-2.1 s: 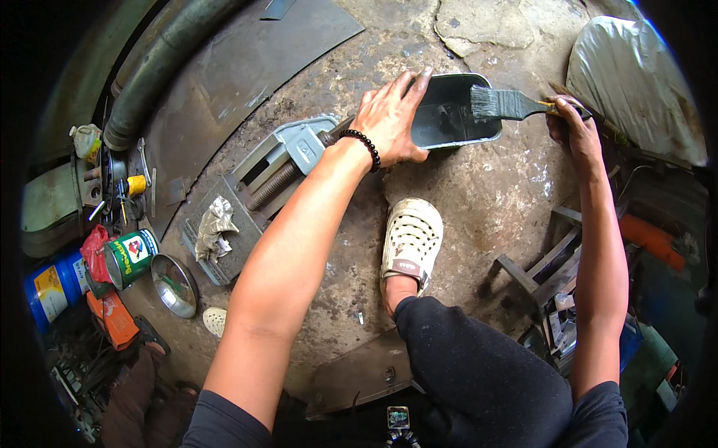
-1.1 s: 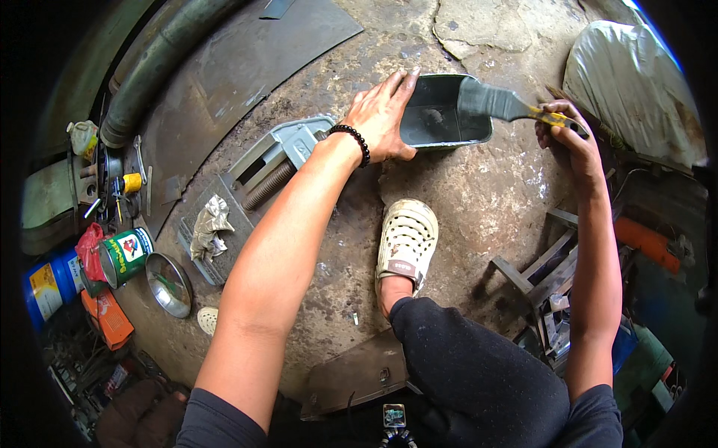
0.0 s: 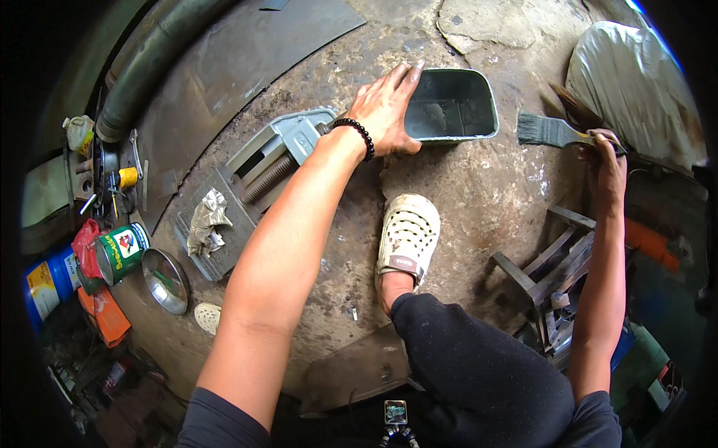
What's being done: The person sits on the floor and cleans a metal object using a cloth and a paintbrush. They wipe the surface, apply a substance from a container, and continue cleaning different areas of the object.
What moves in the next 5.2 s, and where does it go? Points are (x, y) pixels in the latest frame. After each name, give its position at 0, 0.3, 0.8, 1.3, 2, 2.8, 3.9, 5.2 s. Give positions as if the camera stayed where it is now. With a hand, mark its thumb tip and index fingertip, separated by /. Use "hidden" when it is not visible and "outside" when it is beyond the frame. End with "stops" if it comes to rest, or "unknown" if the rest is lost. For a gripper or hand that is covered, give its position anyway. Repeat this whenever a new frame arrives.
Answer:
paintbrush with yellow and black handle: (569, 134) (554, 111) (573, 137) (539, 107) (612, 93) (282, 299) (283, 354) hidden
right hand: (599, 133)/(591, 130) (591, 114)/(582, 109) (602, 141)/(594, 135) (577, 109)/(568, 106) (650, 145)/(642, 131) (300, 292)/(298, 295) (301, 379)/(300, 353) (684, 336)/(683, 293)

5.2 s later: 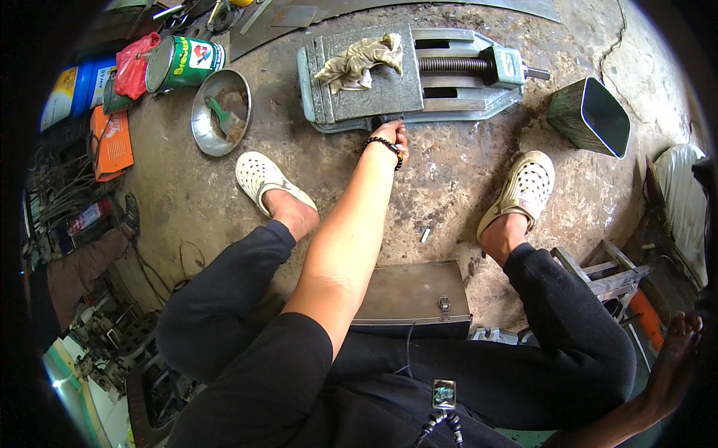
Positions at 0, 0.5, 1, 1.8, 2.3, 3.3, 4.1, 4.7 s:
paintbrush with yellow and black handle: hidden hidden hidden (653, 224) (637, 215) (372, 182) (351, 154) (377, 158)
left hand: (399, 118)/(399, 127) (400, 118)/(398, 125) (392, 213)/(395, 204) (243, 299)/(234, 260) (180, 336)/(155, 299) (185, 359)/(149, 298) (187, 370)/(153, 295) (186, 373)/(152, 300)

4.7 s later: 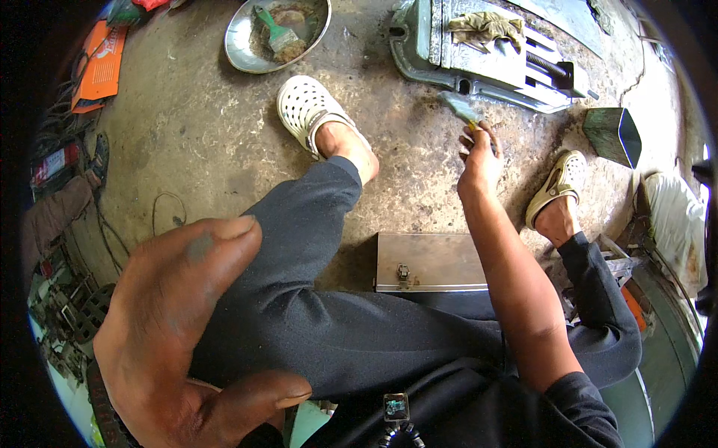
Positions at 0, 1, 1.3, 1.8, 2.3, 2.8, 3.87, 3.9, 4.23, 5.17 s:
paintbrush with yellow and black handle: (469, 116) (448, 94) (516, 110) (472, 95) (470, 105) (423, 93) (503, 111) (500, 110) (566, 132) (561, 133)
left hand: (304, 408)/(208, 218) (319, 414)/(230, 225) (318, 416)/(235, 227) (331, 411)/(237, 225) (323, 412)/(236, 231) (316, 404)/(238, 229) (340, 386)/(257, 217) (340, 387)/(256, 217) (340, 379)/(257, 208) (403, 326)/(300, 163)
right hand: (476, 128)/(477, 121) (464, 100)/(462, 94) (519, 118)/(520, 112) (479, 104)/(480, 99) (466, 115)/(474, 108) (422, 104)/(431, 97) (523, 122)/(521, 117) (520, 120)/(517, 115) (567, 138)/(568, 139) (572, 146)/(570, 141)

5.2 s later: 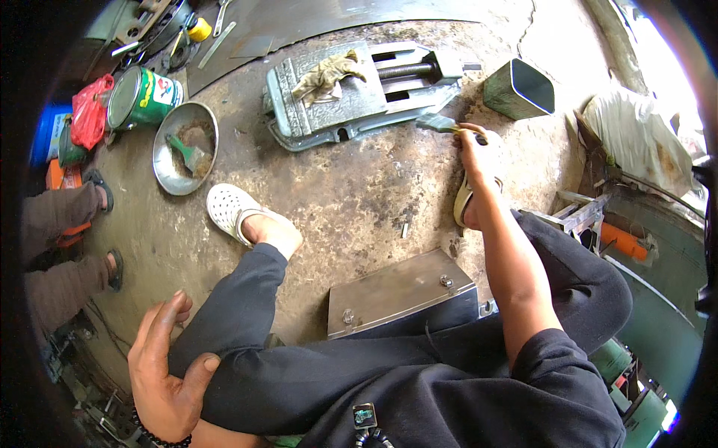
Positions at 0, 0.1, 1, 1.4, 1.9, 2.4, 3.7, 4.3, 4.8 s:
paintbrush with yellow and black handle: (449, 127) (448, 121) (551, 96) (524, 102) hidden hidden (536, 105) stops
dirty crumpled cloth rag: (328, 77) (328, 77) (328, 77) (328, 77) (328, 77) (328, 77) (380, 205) (375, 192) (376, 200)
left hand: (226, 363)/(177, 293) (226, 350)/(182, 284) (279, 294)/(252, 236) (285, 268)/(263, 214) (300, 265)/(268, 236) (289, 262)/(272, 236) (364, 209)/(369, 210) (368, 191)/(369, 179) (367, 167)/(344, 158)
right hand: (466, 131)/(465, 127) (468, 123)/(466, 120) (565, 106)/(561, 106) (542, 97)/(540, 104) unknown

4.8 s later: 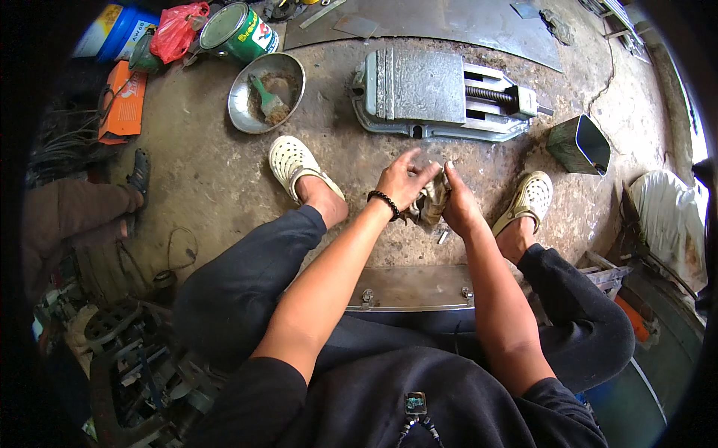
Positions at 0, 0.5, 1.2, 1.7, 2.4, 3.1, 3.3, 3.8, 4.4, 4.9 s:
dirty crumpled cloth rag: (432, 199) (436, 198) (425, 180) (421, 157) (419, 143) (419, 143) (425, 170) (421, 142) stops
left hand: (437, 166)/(417, 153) (425, 190)/(439, 175) (424, 169)/(406, 164) (418, 152)/(412, 142) (409, 148)/(417, 132) (413, 141)/(418, 130) (416, 167)/(421, 157) (411, 146)/(414, 134) stops
right hand: (449, 163)/(427, 169) (446, 173)/(435, 173) (429, 163)/(432, 164) (426, 145)/(426, 152) (428, 136)/(429, 144) (430, 142)/(434, 144) (432, 167)/(434, 175) (427, 134)/(432, 144) (428, 132)/(428, 142) (427, 132)/(434, 142)

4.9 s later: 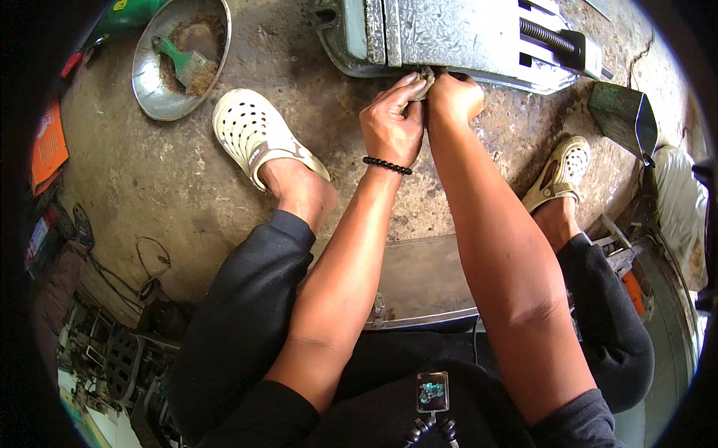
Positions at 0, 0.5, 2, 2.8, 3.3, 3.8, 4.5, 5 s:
dirty crumpled cloth rag: (423, 85) (418, 91) (417, 96) (413, 110) (452, 190) (644, 237) (528, 323) (480, 289)
left hand: (414, 102)/(422, 83) (412, 109)/(417, 93) (411, 107)/(413, 92) (408, 121)/(407, 110) (448, 195)/(437, 163) (438, 352)/(438, 307) (524, 333)/(550, 292) (446, 257)/(449, 256)
right hand: (439, 69)/(448, 82) (439, 73)/(447, 80) (437, 84)/(445, 93) (430, 90)/(442, 99) (462, 153)/(467, 154) (686, 235)/(689, 200) (559, 326)/(559, 281) (526, 316)/(523, 277)

